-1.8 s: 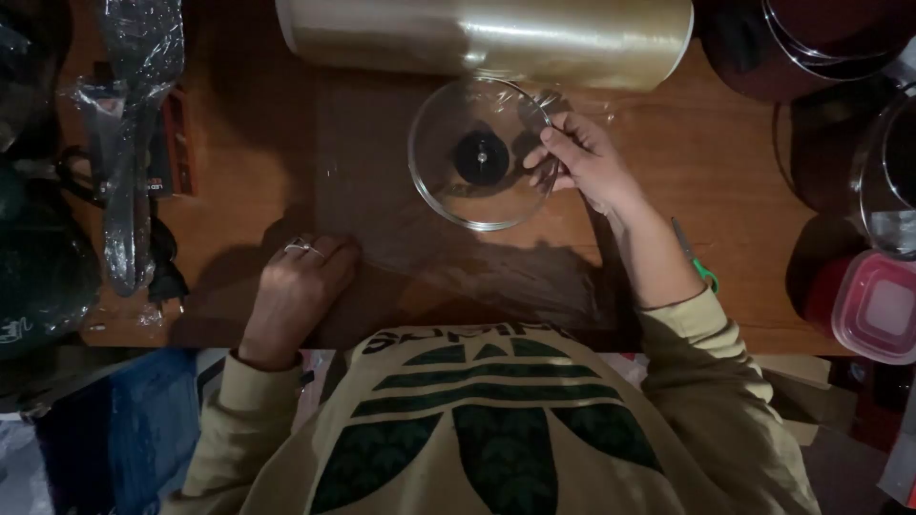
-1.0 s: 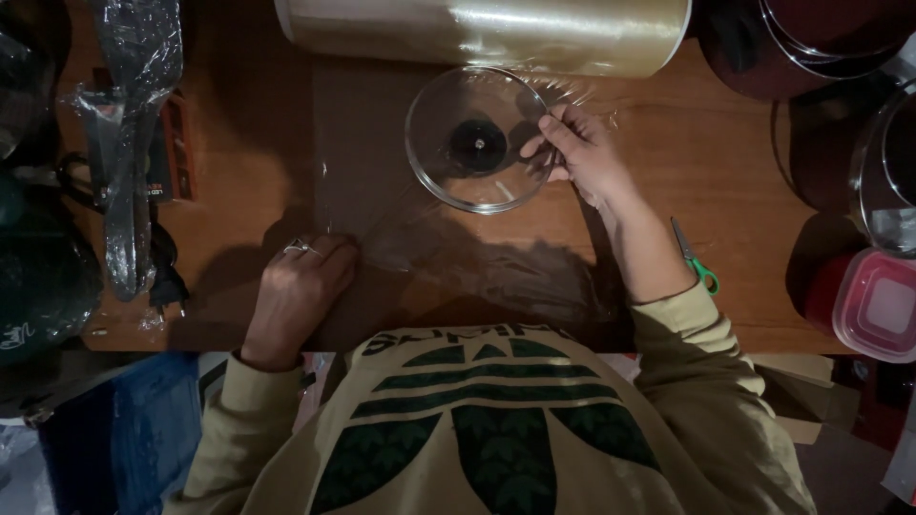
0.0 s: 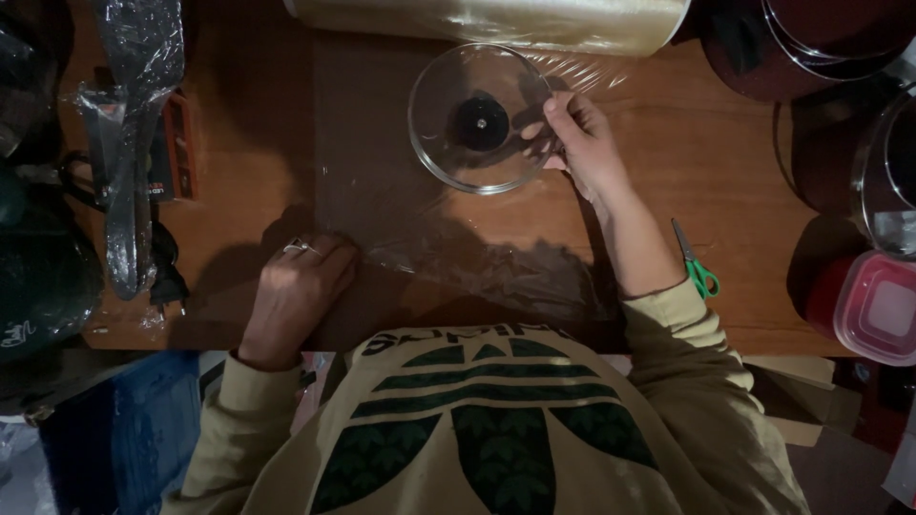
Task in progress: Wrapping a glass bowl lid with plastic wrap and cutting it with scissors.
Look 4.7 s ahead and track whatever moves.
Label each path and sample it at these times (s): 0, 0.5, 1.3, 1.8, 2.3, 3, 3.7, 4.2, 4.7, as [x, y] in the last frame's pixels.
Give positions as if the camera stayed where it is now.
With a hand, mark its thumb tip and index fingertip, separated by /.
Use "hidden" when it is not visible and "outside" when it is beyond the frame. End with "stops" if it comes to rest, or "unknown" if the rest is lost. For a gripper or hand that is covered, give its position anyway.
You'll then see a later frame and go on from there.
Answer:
glass lid with black knob: [481, 120] [480, 123] [480, 123] [480, 123] [480, 123] [480, 123] [485, 130] [485, 126] [484, 141]
left hand: [348, 268]/[353, 252] [351, 269]/[370, 248] [332, 259]/[340, 247] [345, 224]/[329, 213] [366, 125]/[348, 117] [352, 110]/[337, 94] [458, 198]/[479, 174] [428, 169]/[448, 144] [426, 183]/[448, 159]
right hand: [552, 100]/[542, 105] [548, 151]/[579, 118] [596, 318]/[586, 300] [630, 247]/[646, 238] [660, 133]/[678, 131] [678, 124]/[685, 96] [523, 197]/[508, 181] [545, 167]/[529, 146] [546, 177]/[532, 161]

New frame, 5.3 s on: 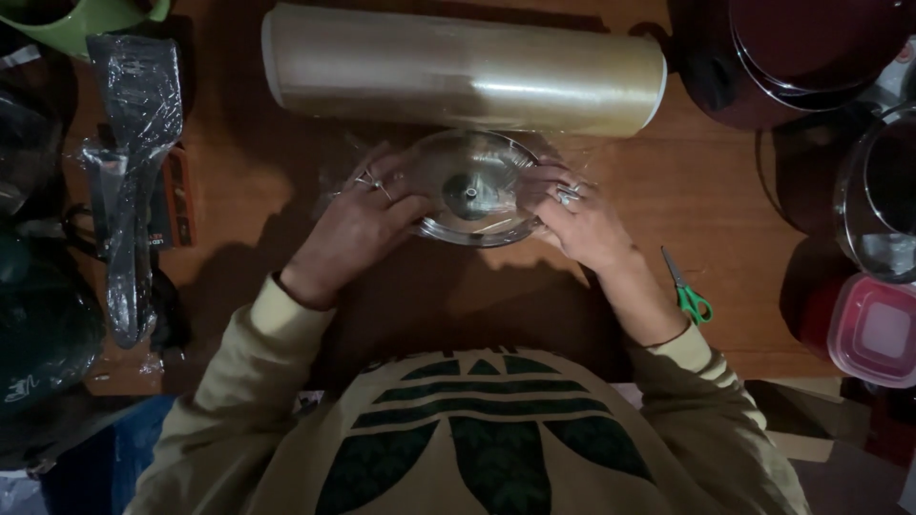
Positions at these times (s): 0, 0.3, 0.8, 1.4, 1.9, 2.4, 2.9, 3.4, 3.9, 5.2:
glass lid with black knob: [472, 189] [474, 192] [478, 175] [476, 176] [486, 189] [485, 220] [485, 253] [475, 251] [476, 250] [462, 256]
large roll of plastic wrap: [464, 70] [464, 89] [466, 103] [466, 109] [474, 118] [472, 119] [471, 129] [462, 109] [449, 112] [449, 112]
left hand: [418, 225]/[429, 201] [420, 227]/[425, 198] [431, 180]/[427, 152] [427, 153]/[430, 139] [438, 157]/[448, 164] [440, 170]/[453, 178] [447, 200]/[463, 187] [442, 197]/[427, 191] [440, 204]/[420, 198] [506, 287]/[493, 211]
right hand: [518, 228]/[529, 205] [524, 226]/[537, 196] [535, 184]/[546, 176] [538, 165]/[530, 179] [548, 162]/[536, 181] [537, 175]/[538, 175] [530, 213]/[506, 212] [518, 211]/[533, 183] [516, 216]/[530, 218] [551, 218]/[559, 213]

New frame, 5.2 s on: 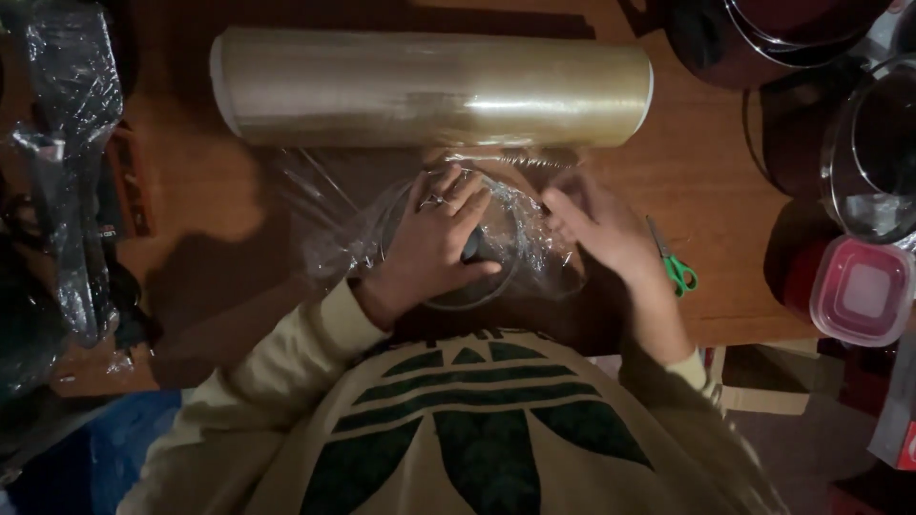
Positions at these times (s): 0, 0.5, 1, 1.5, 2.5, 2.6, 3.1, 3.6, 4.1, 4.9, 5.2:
left hand: [499, 272]/[484, 192] [493, 251]/[481, 188] [491, 255]/[480, 193] [491, 257]/[480, 193] [502, 275]/[478, 191] [502, 276]/[478, 190] [504, 272]/[481, 187] [504, 273]/[480, 187] [503, 283]/[484, 184] [493, 269]/[481, 182] [491, 268]/[462, 172]
right hand: [545, 200]/[553, 193] [554, 257]/[557, 219] [620, 198]/[624, 190] [557, 224]/[571, 234] [602, 182]/[606, 192] [617, 180]/[623, 187] [569, 257]/[589, 245] [566, 245]/[576, 242] [606, 258]/[625, 239] [454, 262]/[461, 169] [447, 272]/[472, 167]

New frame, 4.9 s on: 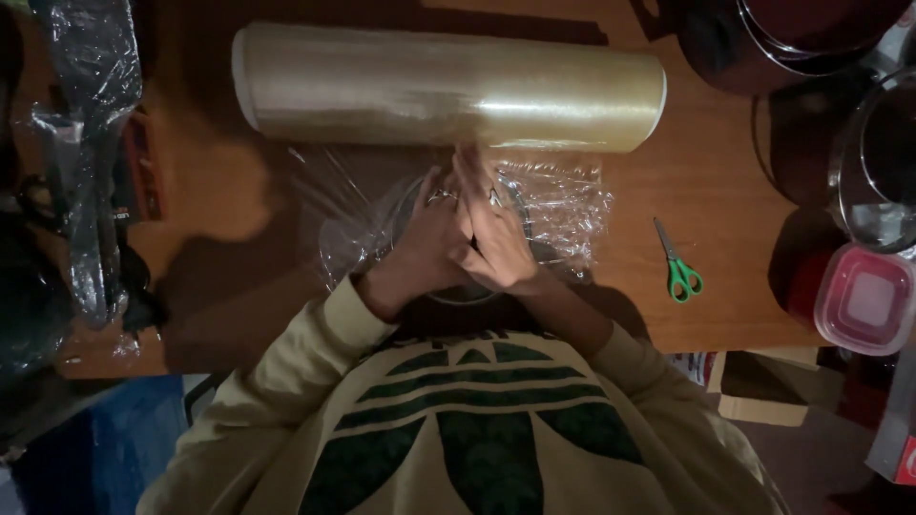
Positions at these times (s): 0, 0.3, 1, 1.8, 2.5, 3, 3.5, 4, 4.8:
left hand: [498, 261]/[488, 172] [496, 260]/[470, 161] [495, 273]/[468, 153] [490, 267]/[466, 163] [474, 284]/[450, 159] [308, 218]/[277, 217] [326, 216]/[309, 217] [315, 238]/[292, 231] [352, 255]/[354, 231]
right hand: [460, 254]/[470, 159] [453, 264]/[481, 157] [490, 239]/[508, 152] [583, 202]/[633, 159] [461, 275]/[482, 183] [459, 271]/[474, 178] [460, 267]/[477, 179] stops

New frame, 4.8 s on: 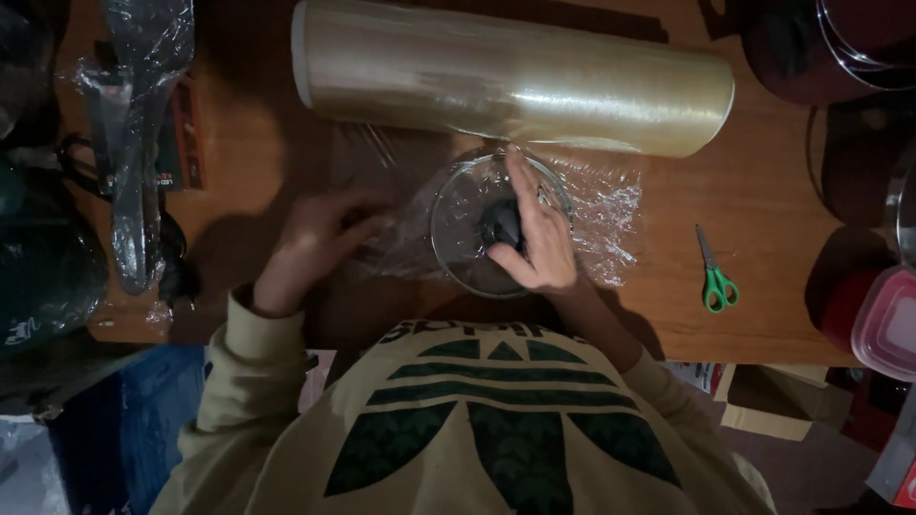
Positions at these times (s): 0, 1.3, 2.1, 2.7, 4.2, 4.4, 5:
left hand: [386, 226]/[389, 203] [327, 194]/[336, 162] [391, 203]/[392, 181] [390, 213]/[385, 165] [299, 216]/[276, 151] [474, 253]/[456, 165] [545, 275]/[517, 163]
right hand: [493, 242]/[519, 158] [497, 248]/[515, 161] [497, 247]/[515, 158] [496, 249]/[514, 160] [495, 249]/[516, 159] [490, 243]/[518, 161] [513, 228]/[543, 155]

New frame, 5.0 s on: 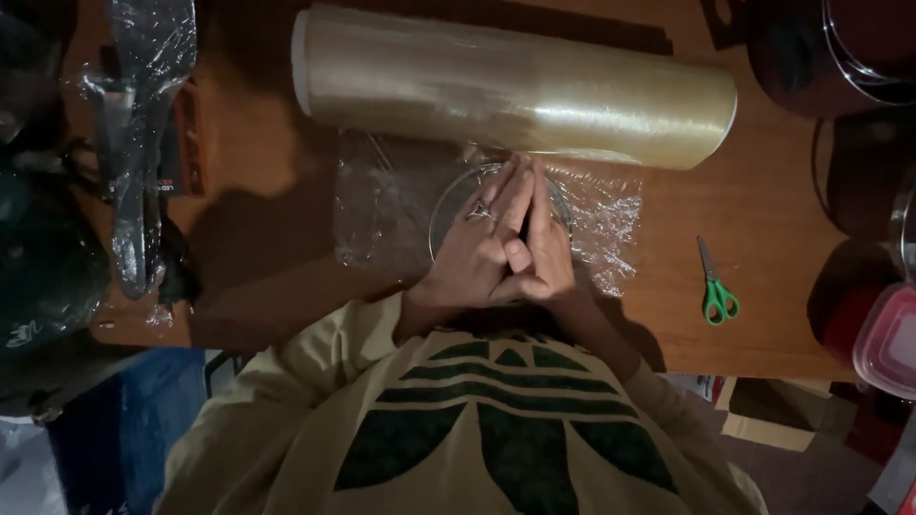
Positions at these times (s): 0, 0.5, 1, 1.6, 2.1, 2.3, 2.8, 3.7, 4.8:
green-handled scissors: [714, 286] [714, 286] [714, 286] [714, 286] [714, 286] [714, 286] [714, 286] [714, 286] [707, 222]
left hand: [546, 284]/[519, 173] [521, 288]/[485, 166] [488, 262]/[437, 161] [448, 245]/[376, 154] [523, 280]/[496, 170] [521, 269]/[497, 169] [520, 277]/[495, 173] [525, 289]/[501, 180] [533, 280]/[531, 206]
right hand: [515, 237]/[545, 165] [495, 232]/[533, 160] [501, 223]/[536, 152] [504, 207]/[534, 155] [496, 221]/[532, 149] [482, 241]/[534, 155] [524, 237]/[575, 174] [648, 198]/[724, 153] [701, 257]/[715, 227]

